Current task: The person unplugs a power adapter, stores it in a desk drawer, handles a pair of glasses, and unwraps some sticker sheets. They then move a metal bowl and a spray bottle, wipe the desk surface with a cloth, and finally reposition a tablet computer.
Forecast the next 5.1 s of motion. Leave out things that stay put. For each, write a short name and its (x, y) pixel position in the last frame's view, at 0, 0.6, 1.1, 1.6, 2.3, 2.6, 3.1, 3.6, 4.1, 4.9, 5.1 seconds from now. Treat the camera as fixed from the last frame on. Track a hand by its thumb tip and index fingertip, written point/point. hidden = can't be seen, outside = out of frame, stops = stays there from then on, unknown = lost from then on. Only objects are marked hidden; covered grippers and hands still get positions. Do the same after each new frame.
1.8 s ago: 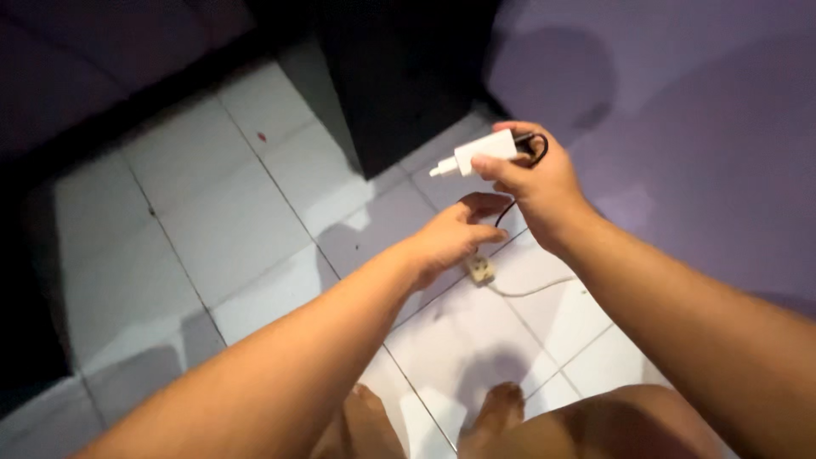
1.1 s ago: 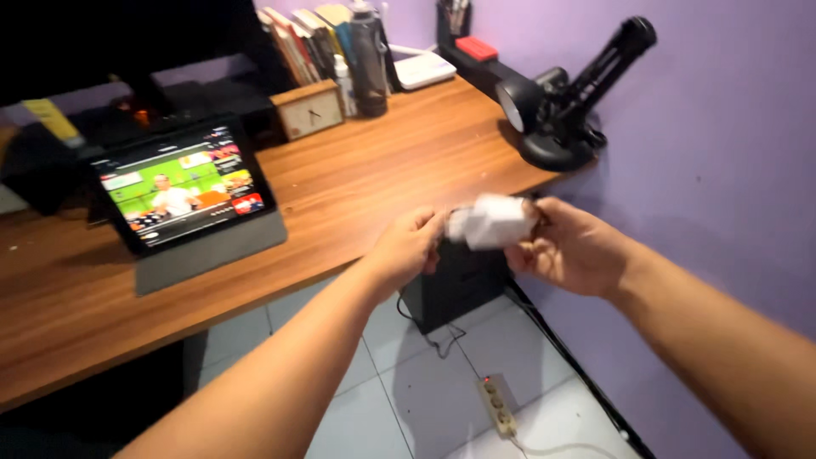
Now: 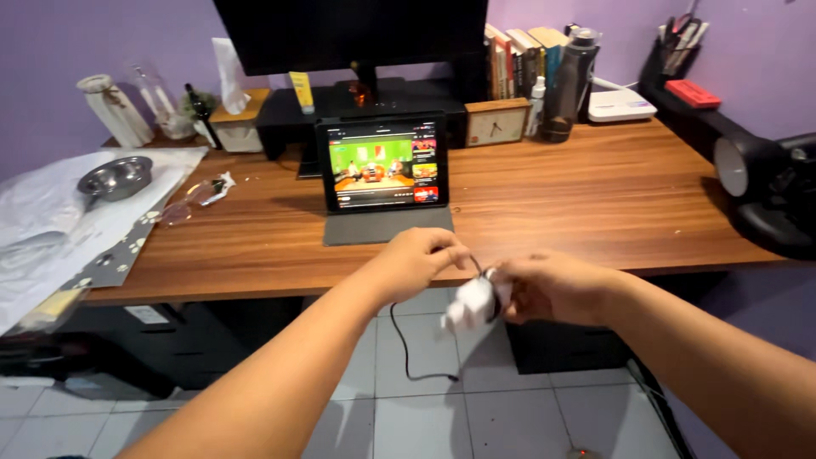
white power adapter with black cable: (474, 302) (428, 298) (413, 254) (403, 232) (359, 238) (254, 278) (160, 308) (208, 246) (230, 234) (167, 295) (145, 323)
black desk drawer: (159, 317) (159, 317) (159, 317) (159, 317) (159, 317) (159, 317) (159, 317) (159, 317) (146, 334) (98, 388) (106, 387)
left hand: (461, 254)/(457, 264) (417, 265)/(419, 273) (400, 277)/(399, 287) (380, 246)/(388, 239) (354, 222)/(359, 225) (238, 259)/(244, 263) (152, 302)/(152, 299) (134, 325)/(163, 325) (143, 334)/(170, 320) (87, 456)/(128, 437) (92, 441)/(109, 440)
right hand: (497, 271)/(492, 286) (451, 272)/(441, 281) (419, 249)/(418, 237) (426, 218)/(411, 233) (371, 240)/(368, 218) (264, 242)/(259, 239) (134, 285)/(128, 304) (194, 228)/(183, 244) (217, 213)/(205, 235) (158, 291)/(142, 299) (132, 325)/(128, 330)

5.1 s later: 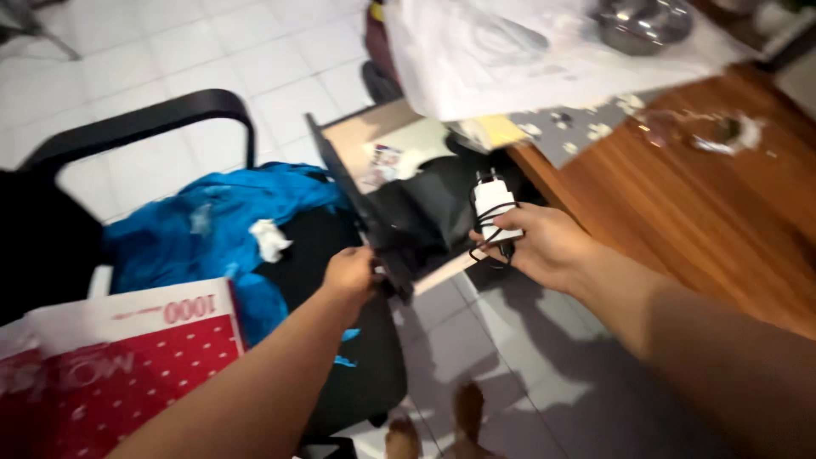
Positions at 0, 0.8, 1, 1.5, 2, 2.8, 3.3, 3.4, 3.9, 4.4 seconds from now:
white power adapter with black cable: (496, 210) (395, 202) (402, 209) (402, 209) hidden hidden hidden hidden hidden hidden
black desk drawer: (405, 198) (408, 176) (400, 182) (418, 187) (479, 165) (475, 152) hidden hidden hidden hidden
clear-framed glasses: (682, 129) (682, 129) (682, 129) (682, 129) (682, 129) (682, 129) (662, 119) (678, 110) outside outside
left hand: (370, 247)/(377, 254) (401, 246)/(396, 232) (411, 257)/(407, 244) (432, 248)/(360, 213) (518, 207)/(487, 171) (488, 208)/(491, 208) (501, 131)/(506, 135) (530, 123)/(532, 127) (776, 108)/(788, 110) outside
right hand: (497, 220)/(485, 212) (407, 209)/(421, 194) (430, 211)/(441, 200) (519, 249)/(524, 241) (662, 176)/(665, 168) (702, 155)/(697, 151) (662, 128)/(668, 120) (672, 120)/(681, 113) outside outside

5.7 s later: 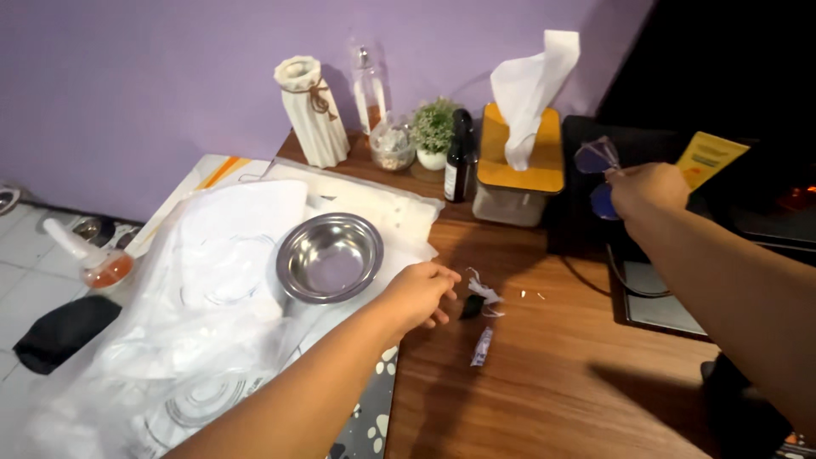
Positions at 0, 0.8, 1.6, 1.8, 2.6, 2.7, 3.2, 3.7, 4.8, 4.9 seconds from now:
stainless steel bowl: (329, 258) (329, 258) (332, 253) (333, 253) (381, 365) (380, 425) outside (68, 296) (150, 205) (152, 209)
left hand: (449, 278)/(456, 282) (386, 282)/(399, 281) (357, 270)/(333, 253) (338, 266)/(262, 263) (355, 345)/(339, 316) (360, 370)/(339, 334) (289, 398)/(295, 378) (182, 239)/(206, 223) (205, 214)/(214, 215) (210, 217)/(219, 223)
right hand: (610, 172)/(618, 175) (559, 231)/(574, 204) (584, 219)/(582, 184) (572, 255)/(572, 218) (473, 318)/(462, 311) (446, 343)/(445, 330) (419, 320)/(406, 321) (278, 207)/(291, 230) (256, 288)/(295, 247) (255, 289)/(294, 248)

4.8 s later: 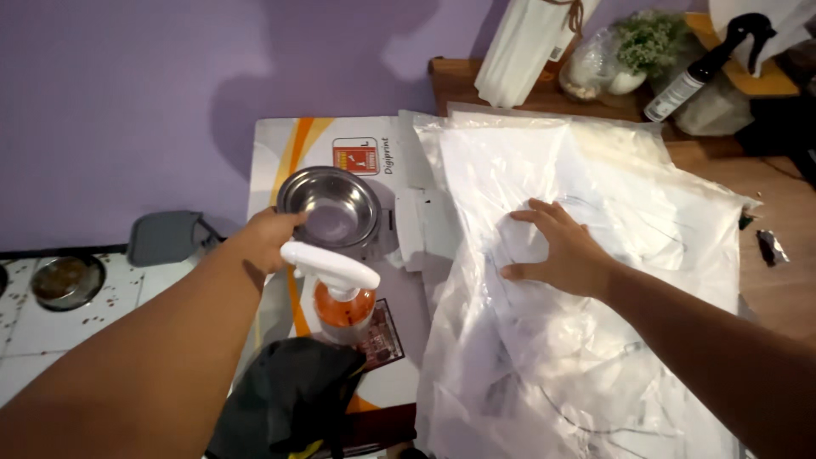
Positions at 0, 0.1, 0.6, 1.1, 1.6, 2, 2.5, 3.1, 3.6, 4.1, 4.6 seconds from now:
stainless steel bowl: (329, 210) (336, 215) (388, 243) stops
small white sheet in plastic sleeve: (542, 229) (542, 229) (542, 229) (559, 256) (651, 243) outside outside outside outside outside outside
large diagram sheet in plastic sleeve: (580, 338) (580, 338) (580, 338) (580, 338) (555, 359) (562, 293) (591, 240) (551, 214) (588, 227) (579, 218) (572, 203)
left hand: (305, 213)/(301, 213) (314, 215)/(312, 221) (291, 203)/(276, 217) (441, 153)/(432, 156) (522, 267)/(474, 227) (478, 263)/(460, 248) (627, 337)/(618, 266) (696, 342)/(720, 316) (717, 370)/(782, 352) (811, 372)/outside outside
right hand: (507, 276)/(514, 217) (507, 278)/(516, 219) (515, 279)/(517, 225) (621, 255)/(653, 233) (695, 273)/(699, 262) outside outside outside outside outside outside

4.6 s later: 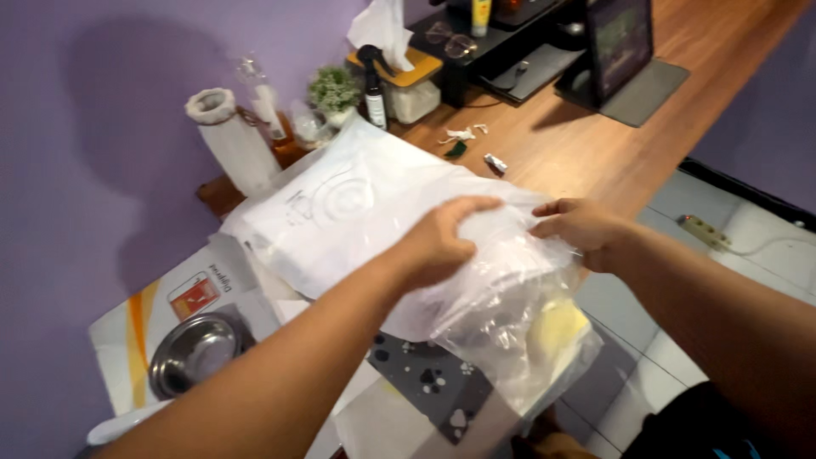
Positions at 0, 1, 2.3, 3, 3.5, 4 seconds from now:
small white sheet in plastic sleeve: (465, 261) (428, 229) (612, 195) (585, 157) (614, 192) (598, 177)
large diagram sheet in plastic sleeve: (351, 223) (381, 230) (531, 207) (539, 148) (581, 160) (522, 132)
gray paw-print sticker sheet: (427, 380) (427, 380) (427, 380) (411, 251) (341, 246) (389, 295)
left hand: (465, 249)/(498, 204) (501, 250)/(514, 176) (464, 338)/(438, 288) (463, 353)/(458, 325) (371, 274)/(357, 261) (451, 413)/(427, 335)
right hand: (532, 232)/(528, 221) (534, 226)/(531, 252) (596, 258)/(592, 259) (610, 222)/(586, 220) (677, 238)/(629, 234) (647, 254)/(622, 267)

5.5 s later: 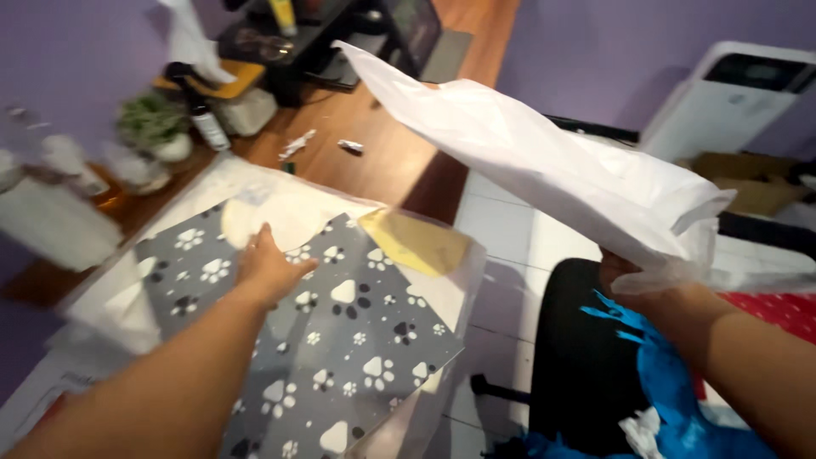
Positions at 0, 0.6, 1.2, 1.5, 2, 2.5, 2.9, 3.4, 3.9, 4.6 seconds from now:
small white sheet in plastic sleeve: (599, 179) (606, 189) (611, 169) (574, 149) (418, 182) (395, 210) (395, 210) (395, 210) (294, 249) (281, 256)
large diagram sheet in plastic sleeve: (535, 159) (543, 172) (554, 154) (521, 150) (387, 208) (390, 238) (390, 238) (390, 238) (262, 264) (251, 270)
gray paw-print sticker sheet: (300, 331) (300, 331) (282, 326) (252, 326) (196, 333) (163, 324) (255, 313) (487, 271) (608, 214) (599, 243)
round yellow-backed cutout: (291, 219) (297, 187) (325, 266) (283, 253) (202, 220) (212, 229) (298, 188) (549, 189) (674, 230) (664, 241)
left hand: (314, 261)/(261, 224) (288, 204)/(280, 205) (313, 269)/(293, 227) (268, 253)/(270, 232) (183, 223)/(178, 188) (188, 230)/(196, 189) (273, 186)/(268, 145) (457, 161)/(459, 91) (429, 344)/(407, 274) (420, 362)/(432, 311)
right hand: (642, 247)/(625, 239) (646, 296)/(632, 276) (664, 231)/(651, 231) (607, 202)/(591, 198) (439, 226)/(433, 228) (429, 253)/(436, 230) (424, 147)/(406, 157) (572, 201)/(573, 202) (695, 252)/(694, 246) (685, 263)/(675, 272)

